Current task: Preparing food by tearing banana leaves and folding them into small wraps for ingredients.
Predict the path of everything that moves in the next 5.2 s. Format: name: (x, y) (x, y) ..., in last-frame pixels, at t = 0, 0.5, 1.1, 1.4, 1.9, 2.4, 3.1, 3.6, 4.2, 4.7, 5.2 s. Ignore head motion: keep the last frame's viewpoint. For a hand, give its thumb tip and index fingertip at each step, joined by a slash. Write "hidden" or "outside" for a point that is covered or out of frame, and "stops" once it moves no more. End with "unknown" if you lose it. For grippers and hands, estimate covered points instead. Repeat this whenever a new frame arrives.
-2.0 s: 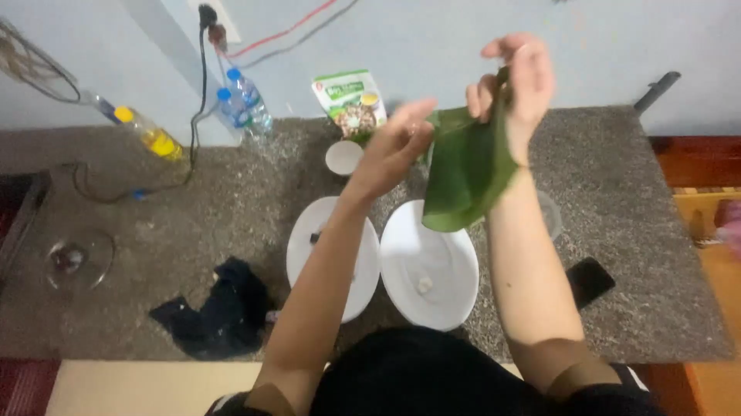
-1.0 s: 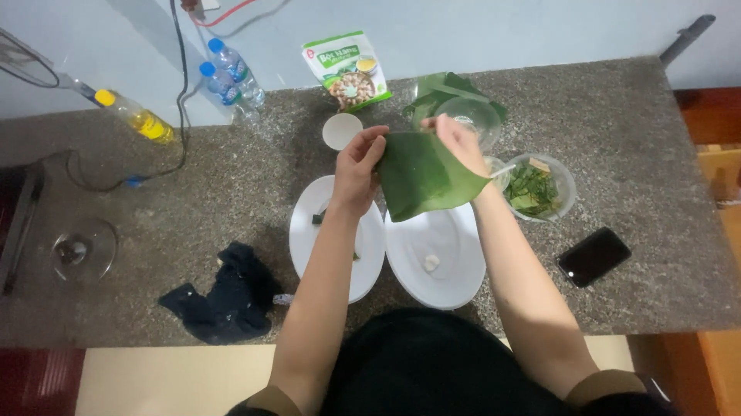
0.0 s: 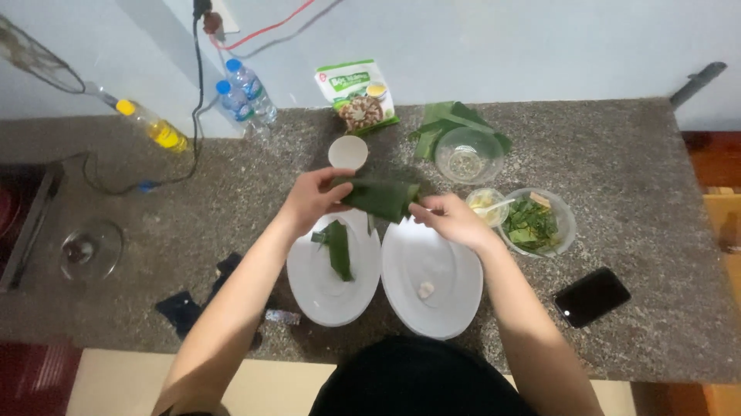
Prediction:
large banana leaf piece: (380, 198) (393, 193) (402, 204) (403, 187) (388, 182) (374, 180) (364, 287) (365, 288) (348, 294) (306, 282) (297, 280)
pale torn banana leaf piece: hidden hidden hidden hidden hidden hidden hidden hidden hidden (435, 248) (471, 199)
left hand: (352, 186)/(354, 171) (375, 206)/(368, 176) (372, 228)/(370, 202) (376, 219)/(365, 200) (356, 209)/(344, 210) (373, 231)/(385, 236) (367, 231)/(398, 224) (382, 234)/(388, 231) (378, 237)/(382, 238) (353, 232)/(357, 231) (332, 223)/(337, 220)
right hand: (409, 210)/(411, 217) (411, 196)/(408, 198) (434, 193)/(424, 193) (444, 184)/(435, 181) (460, 159)/(448, 152) (436, 192)/(433, 227) (423, 195)/(434, 218) (391, 297)/(380, 226) (392, 245)/(396, 247) (417, 239)/(417, 247) (481, 155)/(484, 199)

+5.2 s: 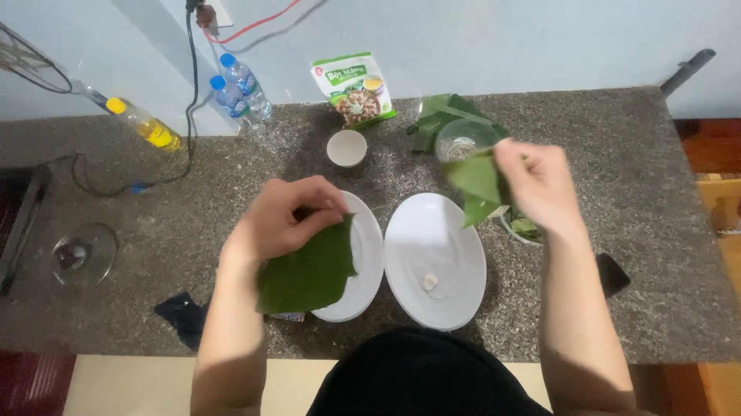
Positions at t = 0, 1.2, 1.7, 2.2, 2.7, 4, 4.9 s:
large banana leaf piece: (308, 273) (418, 247) (411, 225) (416, 208) (412, 215) (413, 220) (413, 180)
pale torn banana leaf piece: (478, 185) (450, 254) (444, 234) (445, 225) (449, 229) (453, 232) (471, 202)
left hand: (341, 214)/(346, 210) (420, 220)/(425, 211) (409, 194)/(414, 194) (415, 173)/(419, 178) (414, 171)/(414, 175) (390, 169)/(394, 172) (355, 163)/(357, 163)
right hand: (488, 140)/(492, 184) (421, 233)/(439, 236) (418, 202)/(424, 214) (425, 192)/(429, 197) (430, 192)/(430, 203) (432, 190)/(433, 199) (471, 155)/(471, 173)

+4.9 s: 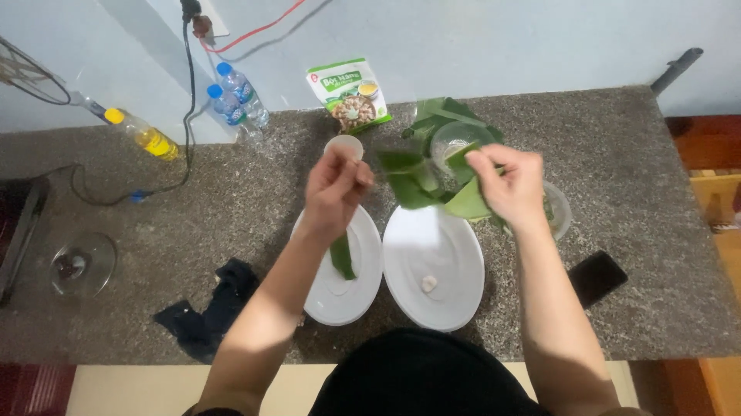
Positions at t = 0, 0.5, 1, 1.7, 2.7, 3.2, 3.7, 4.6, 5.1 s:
large banana leaf piece: (410, 180) (419, 190) (367, 195) (376, 250) (414, 209) (421, 197) (391, 191) (319, 210) (258, 293)
pale torn banana leaf piece: (468, 201) (486, 201) (453, 228) (422, 265) (449, 239) (466, 229) (503, 202) (492, 215) (448, 249)
dark torn banana leaf strip: hidden hidden hidden hidden hidden hidden (510, 145) (476, 172) (411, 211)
left hand: (352, 165)/(354, 164) (340, 144)/(345, 143) (338, 158)/(345, 163) (341, 165)/(349, 167) (268, 152)/(283, 157) (250, 155)/(265, 156) (177, 156)/(181, 151) (173, 180)/(172, 177) (366, 200)/(362, 179)
right hand: (466, 154)/(466, 173) (482, 149)/(478, 164) (428, 179)/(422, 177) (385, 227)/(389, 222) (440, 183)/(445, 185) (458, 168)/(466, 183) (517, 127)/(515, 138) (491, 151)/(485, 163) (424, 183)/(422, 183)

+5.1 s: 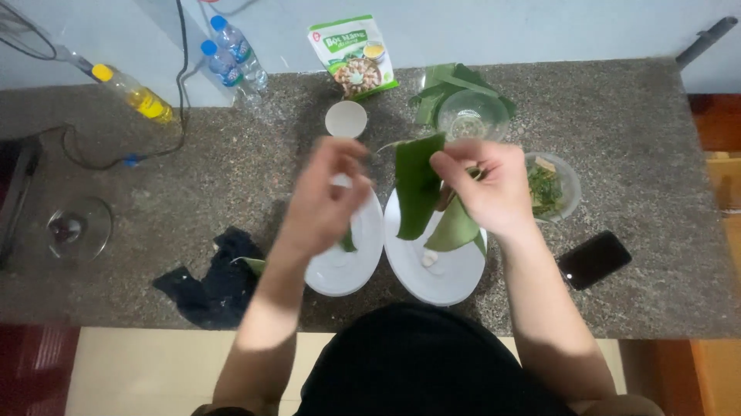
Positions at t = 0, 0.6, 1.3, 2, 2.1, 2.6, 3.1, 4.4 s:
large banana leaf piece: (255, 267) (373, 275) (365, 226) (343, 227) (348, 234) (373, 243) (377, 259) (370, 254)
pale torn banana leaf piece: (454, 226) (460, 218) (429, 194) (432, 155) (432, 155) (437, 163) (431, 160) (411, 160)
dark torn banana leaf strip: (417, 185) (421, 199) (383, 155) (341, 142) (366, 153) (383, 157) (415, 197) (425, 206)
left hand: (370, 172)/(366, 149) (428, 213)/(422, 208) (378, 161)/(351, 175) (353, 166)/(348, 150) (371, 172)/(368, 162) (388, 177)/(354, 166) (418, 194)/(410, 192) (418, 185)/(392, 163)
right hand: (432, 155)/(430, 155) (446, 130)/(439, 144) (439, 182)/(442, 185) (445, 150)/(449, 137) (445, 149)/(449, 136) (426, 167)/(435, 140) (433, 162)/(453, 141) (413, 169)/(409, 177)

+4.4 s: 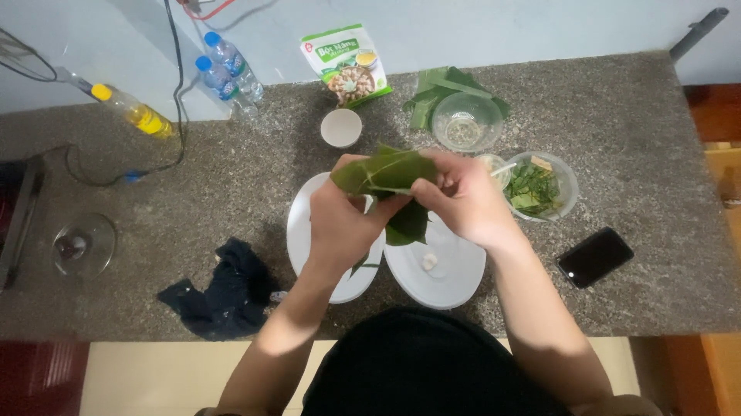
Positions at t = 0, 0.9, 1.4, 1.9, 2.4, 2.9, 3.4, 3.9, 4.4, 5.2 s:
large banana leaf piece: (362, 263) (392, 221) (384, 227) (372, 222) (423, 200) (503, 188) (706, 150) (705, 140) (685, 138) (625, 186)
pale torn banana leaf piece: (388, 173) (434, 205) (434, 217) (434, 217) (434, 217) (434, 217) (432, 221) (432, 211) (412, 207) (350, 228)
dark torn banana leaf strip: (404, 217) (434, 205) (430, 215) (430, 215) (430, 215) (430, 215) (427, 219) (426, 210) (411, 206) (345, 230)
left hand: (407, 193)/(381, 172) (408, 196)/(381, 164) (394, 192)/(374, 163) (365, 146)/(341, 120) (404, 188)/(395, 165) (403, 180)/(400, 178) (425, 216)/(419, 231) (433, 226)/(404, 214) (417, 216)/(404, 215) (352, 242)/(334, 231)
right hand: (401, 178)/(398, 185) (433, 194)/(436, 192) (407, 165)/(411, 163) (364, 219)/(371, 219) (408, 187)/(424, 187) (499, 179)/(506, 170) (716, 137)/outside (726, 132)/outside (705, 131)/(715, 130) (644, 189)/(627, 197)

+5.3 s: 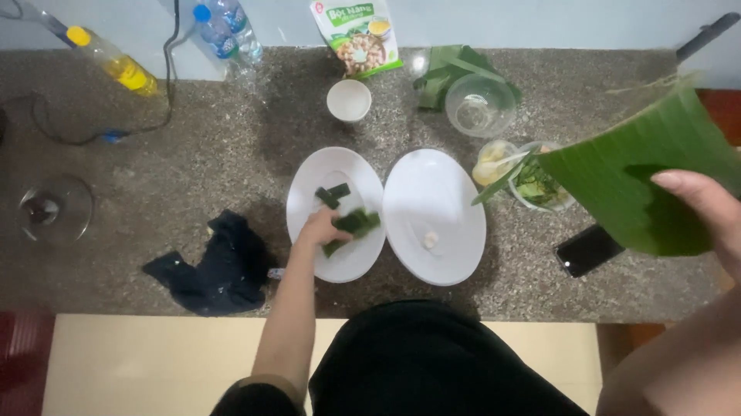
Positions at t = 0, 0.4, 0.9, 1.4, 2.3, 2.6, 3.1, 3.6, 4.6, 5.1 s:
large banana leaf piece: (643, 173) (616, 177) (597, 151) (600, 151) (664, 157) (730, 160) outside outside (651, 179) (644, 167)
pale torn banana leaf piece: (359, 223) (352, 232) (329, 174) (350, 236) (439, 233) (486, 226) (544, 199) (537, 187) hidden hidden
dark torn banana leaf strip: (353, 222) (346, 227) (315, 170) (346, 230) (428, 224) (481, 221) (543, 193) hidden hidden hidden
narrow banana leaf scrap: (336, 243) (333, 245) (312, 195) (341, 247) (444, 243) (482, 240) (546, 210) hidden hidden hidden
left hand: (353, 239)/(338, 215) (346, 246)/(344, 215) (326, 186)/(325, 165) (345, 242)/(346, 237) (432, 242)/(409, 240) (474, 236)/(479, 231) (542, 206)/(532, 206) (532, 195)/(500, 181) (536, 208)/(540, 205) (491, 176)/(502, 176)
right hand: (664, 172)/(635, 184) (637, 180)/(619, 184) (614, 157)/(598, 161) (614, 156)/(601, 157) (686, 156)/(677, 133) outside outside outside (714, 166)/(722, 160) (709, 145)/(727, 124)

